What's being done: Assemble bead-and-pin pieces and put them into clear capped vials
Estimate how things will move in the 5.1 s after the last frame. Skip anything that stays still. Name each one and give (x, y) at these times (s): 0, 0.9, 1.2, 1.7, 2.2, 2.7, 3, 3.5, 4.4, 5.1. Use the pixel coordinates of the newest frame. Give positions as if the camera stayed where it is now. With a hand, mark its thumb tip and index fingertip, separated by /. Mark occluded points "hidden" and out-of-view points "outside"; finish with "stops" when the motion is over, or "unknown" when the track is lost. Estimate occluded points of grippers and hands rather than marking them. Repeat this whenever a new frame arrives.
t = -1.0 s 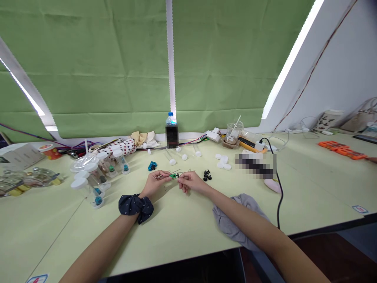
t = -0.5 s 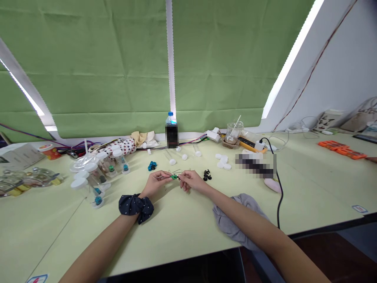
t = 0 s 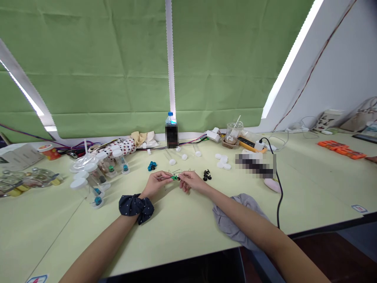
right hand: (179, 175)/(180, 180) (179, 174)/(180, 181) (179, 176)/(179, 184) (179, 174)/(180, 180) (178, 175)/(179, 183) (181, 169)/(183, 178) (185, 148)/(186, 149) (176, 139)/(176, 137) (181, 140)/(180, 137) (178, 180)/(178, 173)

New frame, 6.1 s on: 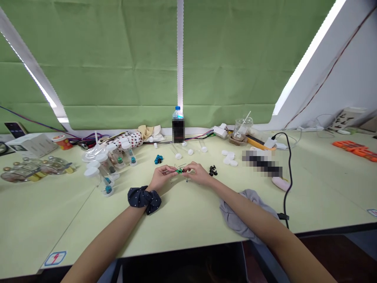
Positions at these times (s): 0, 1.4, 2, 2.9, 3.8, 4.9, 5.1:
right hand: (182, 175)/(182, 173) (182, 173)/(184, 175) (184, 169)/(184, 176) (184, 169)/(184, 175) (183, 170)/(183, 174) (183, 170)/(184, 180) (183, 170)/(184, 181)

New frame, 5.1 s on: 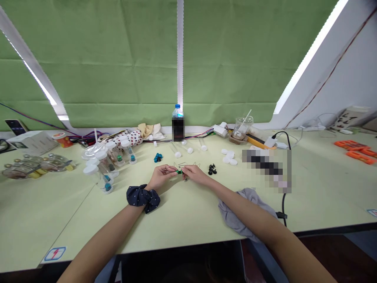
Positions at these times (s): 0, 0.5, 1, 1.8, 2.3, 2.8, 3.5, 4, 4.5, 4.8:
green bead-and-pin piece: (180, 172) (179, 171) (178, 171) (183, 172) (187, 169) (191, 158) (184, 163) (180, 167) (171, 169) (162, 163)
clear vial with white base: (176, 150) (176, 150) (176, 150) (176, 150) (176, 152) (176, 153) (178, 165) (178, 167) (174, 166) (164, 160)
left hand: (177, 174)/(174, 173) (176, 173)/(175, 172) (176, 170)/(176, 169) (181, 164)/(183, 165) (182, 149)/(173, 147) (172, 163)/(173, 156) (174, 175)/(174, 168) (174, 176)/(174, 167) (172, 173)/(171, 165) (165, 167)/(162, 161)
right hand: (182, 168)/(183, 179) (182, 168)/(183, 178) (182, 167)/(182, 163) (187, 162)/(185, 164) (192, 157)/(189, 160) (204, 149)/(197, 151) (198, 150)/(192, 154) (192, 155)/(189, 158) (190, 157)/(183, 161) (186, 167)/(185, 167)

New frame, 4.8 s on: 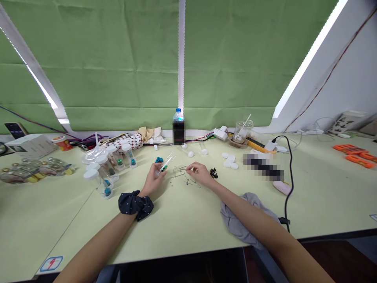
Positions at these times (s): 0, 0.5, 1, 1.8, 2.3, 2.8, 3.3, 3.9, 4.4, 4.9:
green bead-and-pin piece: (164, 167) (163, 168) (163, 168) (164, 168) (164, 168) (164, 167) (165, 168) (170, 173) (171, 174) (169, 171)
clear vial with white base: (166, 164) (165, 164) (166, 164) (166, 164) (167, 164) (166, 163) (167, 164) (174, 170) (174, 172) (171, 169)
thin metal pin: hidden hidden hidden hidden hidden (178, 185) (180, 171) (184, 164) (180, 168) hidden
left hand: (166, 171)/(163, 165) (166, 171)/(162, 166) (166, 171)/(163, 166) (166, 172)/(163, 166) (167, 172)/(163, 166) (166, 171)/(163, 166) (167, 172)/(164, 166) (172, 177)/(171, 170) (173, 178)/(172, 171) (171, 175)/(169, 169)
right hand: (187, 171)/(187, 171) (179, 181)/(176, 172) (178, 184)/(173, 183) (182, 182)/(182, 183) (178, 185)/(175, 183) (180, 183)/(180, 184) (183, 172)/(181, 175) (191, 161)/(187, 162) (188, 164)/(187, 162) (227, 161)/(221, 160)

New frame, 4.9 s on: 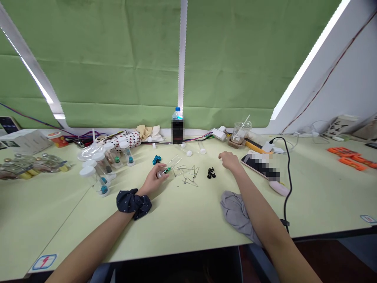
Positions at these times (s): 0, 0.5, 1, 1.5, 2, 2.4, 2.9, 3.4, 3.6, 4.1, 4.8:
white vial cap: hidden hidden (198, 158) (188, 162) (188, 163) (188, 165) (187, 165) (186, 165) (186, 165) (186, 165) (182, 162)
right hand: (225, 160)/(219, 159) (226, 164)/(220, 163) (198, 156)/(196, 151) (188, 165)/(185, 158) (189, 167)/(185, 160) (189, 169)/(185, 161) (188, 169)/(184, 162) (187, 169)/(183, 161) (187, 170)/(183, 161) (187, 170)/(182, 162) (186, 165)/(186, 151)

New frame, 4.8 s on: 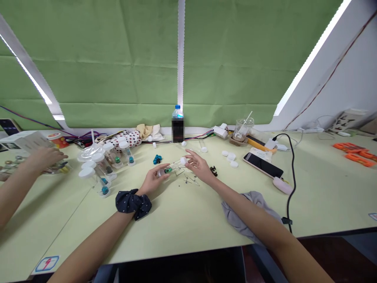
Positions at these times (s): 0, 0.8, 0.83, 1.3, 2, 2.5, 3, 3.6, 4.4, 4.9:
green bead-and-pin piece: (168, 170) (136, 162) (136, 162) (128, 165) hidden hidden (127, 165) stops
clear vial with white base: (171, 167) (135, 157) (134, 157) (127, 161) stops
white vial cap: (183, 161) (131, 144) (131, 144) (122, 153) (119, 152) stops
thin metal pin: hidden hidden hidden hidden (181, 166) (182, 166) (188, 163) (193, 161) (189, 167) (185, 166)
blue bead: hidden hidden hidden hidden hidden hidden hidden (154, 164) (160, 171) (167, 168)
left hand: (170, 174)/(170, 164) (142, 162)/(133, 157) (142, 162)/(133, 157) (134, 163)/(126, 158) (132, 163)/(114, 155) (136, 161)/(114, 151) (154, 168)/(155, 160) (155, 168)/(158, 161) (163, 172)/(164, 169) (169, 169)/(171, 165)
right hand: (186, 165)/(186, 150) (145, 220)/(145, 216) (145, 219)/(145, 216) (151, 212)/(152, 214) (188, 173)/(187, 176) (185, 163)/(186, 162) (187, 155)/(187, 149) (196, 160)/(194, 160) (193, 169)/(193, 169) (192, 166)/(190, 166)

